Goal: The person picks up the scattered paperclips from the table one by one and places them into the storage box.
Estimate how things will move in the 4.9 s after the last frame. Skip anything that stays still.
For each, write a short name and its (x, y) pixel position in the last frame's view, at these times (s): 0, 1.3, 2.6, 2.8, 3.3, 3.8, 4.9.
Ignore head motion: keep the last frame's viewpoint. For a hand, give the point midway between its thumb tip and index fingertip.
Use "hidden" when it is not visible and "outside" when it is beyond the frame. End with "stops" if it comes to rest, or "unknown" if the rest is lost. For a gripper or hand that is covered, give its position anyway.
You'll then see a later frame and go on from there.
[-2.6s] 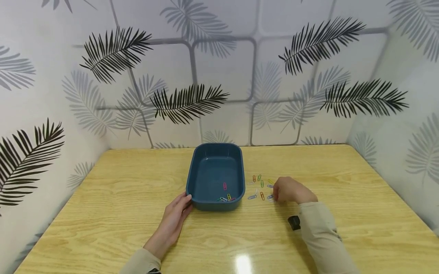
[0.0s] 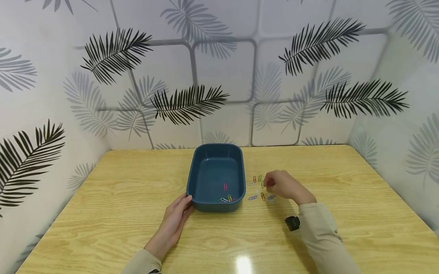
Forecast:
green paperclip: hidden hidden (236, 188) (236, 188) (222, 201) stops
right hand: (263, 184) (249, 180) (233, 185) (232, 184) (234, 179) (252, 177) (269, 189)

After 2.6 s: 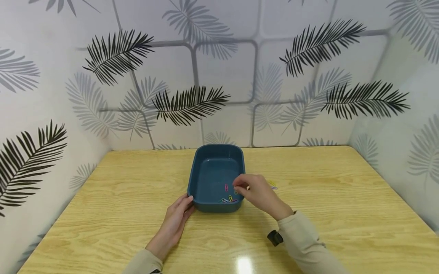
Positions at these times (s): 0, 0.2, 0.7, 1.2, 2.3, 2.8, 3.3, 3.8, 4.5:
green paperclip: (237, 189) (237, 189) (223, 201) stops
right hand: (234, 185) (233, 185) (235, 179) (253, 177) (269, 190) (270, 192) (269, 190) (264, 185) (260, 181)

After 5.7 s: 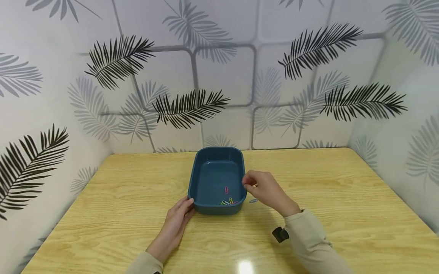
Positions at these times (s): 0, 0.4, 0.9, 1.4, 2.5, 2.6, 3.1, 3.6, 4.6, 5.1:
lavender-blue paperclip: hidden (273, 189) (273, 189) (273, 189) (273, 189) (273, 189) (271, 189) (268, 187) (262, 183) (254, 180)
right hand: (243, 183) (236, 186) (233, 184) (233, 185) (260, 173) (263, 176) (270, 185) (270, 189) (261, 181) (253, 175)

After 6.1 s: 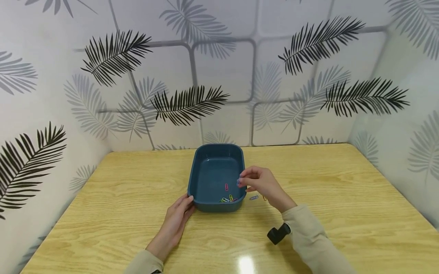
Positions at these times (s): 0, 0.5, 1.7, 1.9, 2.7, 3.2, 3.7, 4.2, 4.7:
right hand: (239, 175) (236, 178) (239, 175) (240, 174) (254, 176) (266, 188) (267, 195) stops

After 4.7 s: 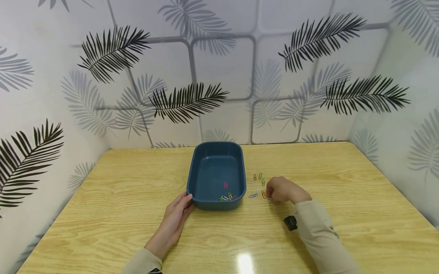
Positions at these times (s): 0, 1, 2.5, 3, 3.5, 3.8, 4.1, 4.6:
white paperclip: (270, 199) (265, 191) (258, 179) (251, 179) (245, 181) (236, 185) (234, 187) (218, 199)
right hand: (268, 194) (265, 189) (255, 176) (250, 175) (245, 176) (237, 180) stops

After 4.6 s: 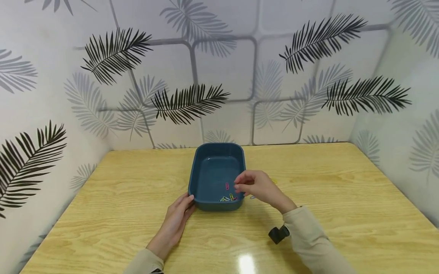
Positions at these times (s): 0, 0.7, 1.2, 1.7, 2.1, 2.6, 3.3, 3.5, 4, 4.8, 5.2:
red paperclip: (264, 195) (264, 195) (264, 195) (264, 195) (263, 195) (264, 194) (267, 184) (268, 182) (268, 179) (267, 175) (265, 172)
right hand: (235, 182) (240, 178) (253, 174) (261, 187) (261, 188) (261, 190) (264, 183) (265, 180) (266, 177) (264, 172) (263, 169)

